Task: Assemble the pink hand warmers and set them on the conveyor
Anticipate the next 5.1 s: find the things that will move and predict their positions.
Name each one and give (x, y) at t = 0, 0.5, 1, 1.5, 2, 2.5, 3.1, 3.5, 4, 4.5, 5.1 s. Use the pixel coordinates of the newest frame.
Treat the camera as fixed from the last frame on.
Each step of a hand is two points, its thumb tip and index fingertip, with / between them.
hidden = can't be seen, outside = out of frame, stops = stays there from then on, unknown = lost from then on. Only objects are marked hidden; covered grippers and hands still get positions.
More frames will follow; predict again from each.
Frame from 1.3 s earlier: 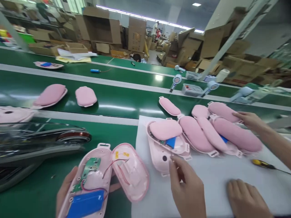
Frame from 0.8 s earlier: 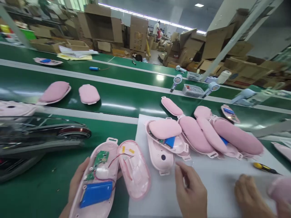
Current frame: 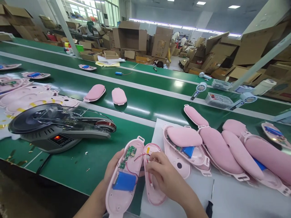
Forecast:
pink hand warmer: (136, 176) (138, 176) (137, 178) (136, 178) (137, 180) (139, 185) (139, 181) (140, 181) (138, 189) (140, 193) (144, 190)
left hand: (129, 150)/(144, 150) (132, 149)/(144, 156) (133, 153)/(145, 153) (133, 154)/(147, 152) (137, 156)/(150, 150) (137, 166)/(147, 152) (133, 158)/(145, 156) (135, 159)/(147, 158) (134, 167)/(146, 153) (137, 172)/(147, 153) (135, 177)/(133, 146)
right hand: (157, 169)/(147, 174) (151, 165)/(144, 171) (147, 158)/(142, 160) (144, 158)/(140, 164) (145, 164)/(142, 176) (148, 171)/(147, 177) (150, 159)/(146, 163) (154, 161)/(151, 164) (147, 175)/(147, 183) (147, 175)/(151, 182) (161, 195)/(165, 175)

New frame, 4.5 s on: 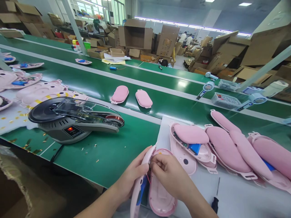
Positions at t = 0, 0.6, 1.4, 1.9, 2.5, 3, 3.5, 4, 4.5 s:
pink hand warmer: (150, 183) (152, 182) (145, 175) (142, 177) (146, 178) (142, 182) (144, 188) (146, 191) (145, 192)
left hand: (148, 163)/(155, 147) (145, 168)/(140, 141) (138, 161)/(132, 145) (131, 165)/(130, 147) (134, 167)/(138, 147) (140, 164)/(144, 168) (139, 173)/(148, 161) (143, 173)/(146, 150) (144, 178)/(146, 152)
right hand: (156, 167)/(160, 174) (168, 188)/(172, 170) (160, 182)/(161, 163) (155, 180)/(156, 163) (161, 181)/(162, 166) (156, 184)/(156, 169) (158, 195)/(160, 173) (157, 187)/(157, 168) (152, 186)/(154, 171)

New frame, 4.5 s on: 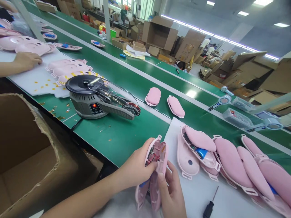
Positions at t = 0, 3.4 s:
pink hand warmer: (153, 173) (192, 201)
left hand: (155, 162)/(158, 141) (166, 179)/(165, 164)
right hand: (163, 170)/(161, 160) (176, 178)/(180, 174)

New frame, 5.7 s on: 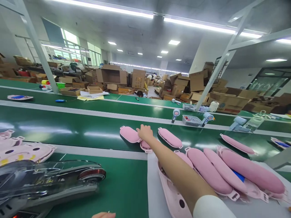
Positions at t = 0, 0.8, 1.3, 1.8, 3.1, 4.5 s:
pink hand warmer: (130, 134) (137, 138) stops
pink hand warmer: (146, 146) (142, 186) outside outside outside outside

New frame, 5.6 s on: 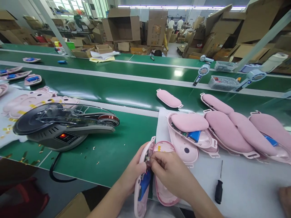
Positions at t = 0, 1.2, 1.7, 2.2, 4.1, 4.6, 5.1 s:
pink hand warmer: (154, 176) (152, 173) (149, 172) (148, 173) (149, 168) (146, 172) (144, 174)
black-handled screwdriver: (220, 184) (226, 188) (192, 189) (161, 166) (232, 188) (207, 176) (207, 176)
left hand: (146, 163)/(154, 143) (145, 158)/(140, 138) (141, 159)/(139, 138) (139, 159)/(139, 138) (144, 154)/(136, 139) (137, 164)/(144, 146) (143, 155)/(147, 157)
right hand: (155, 163)/(161, 172) (220, 188)/(214, 183) (172, 174)/(164, 178) (156, 165)/(152, 169) (219, 181)/(221, 180) (168, 176)/(171, 171) unknown

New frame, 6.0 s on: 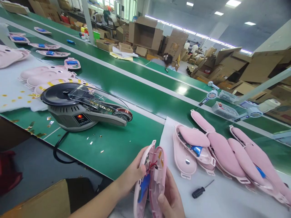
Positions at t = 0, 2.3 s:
pink hand warmer: (151, 182) (211, 178)
right hand: (164, 193)/(159, 165) (246, 164)/(205, 169)

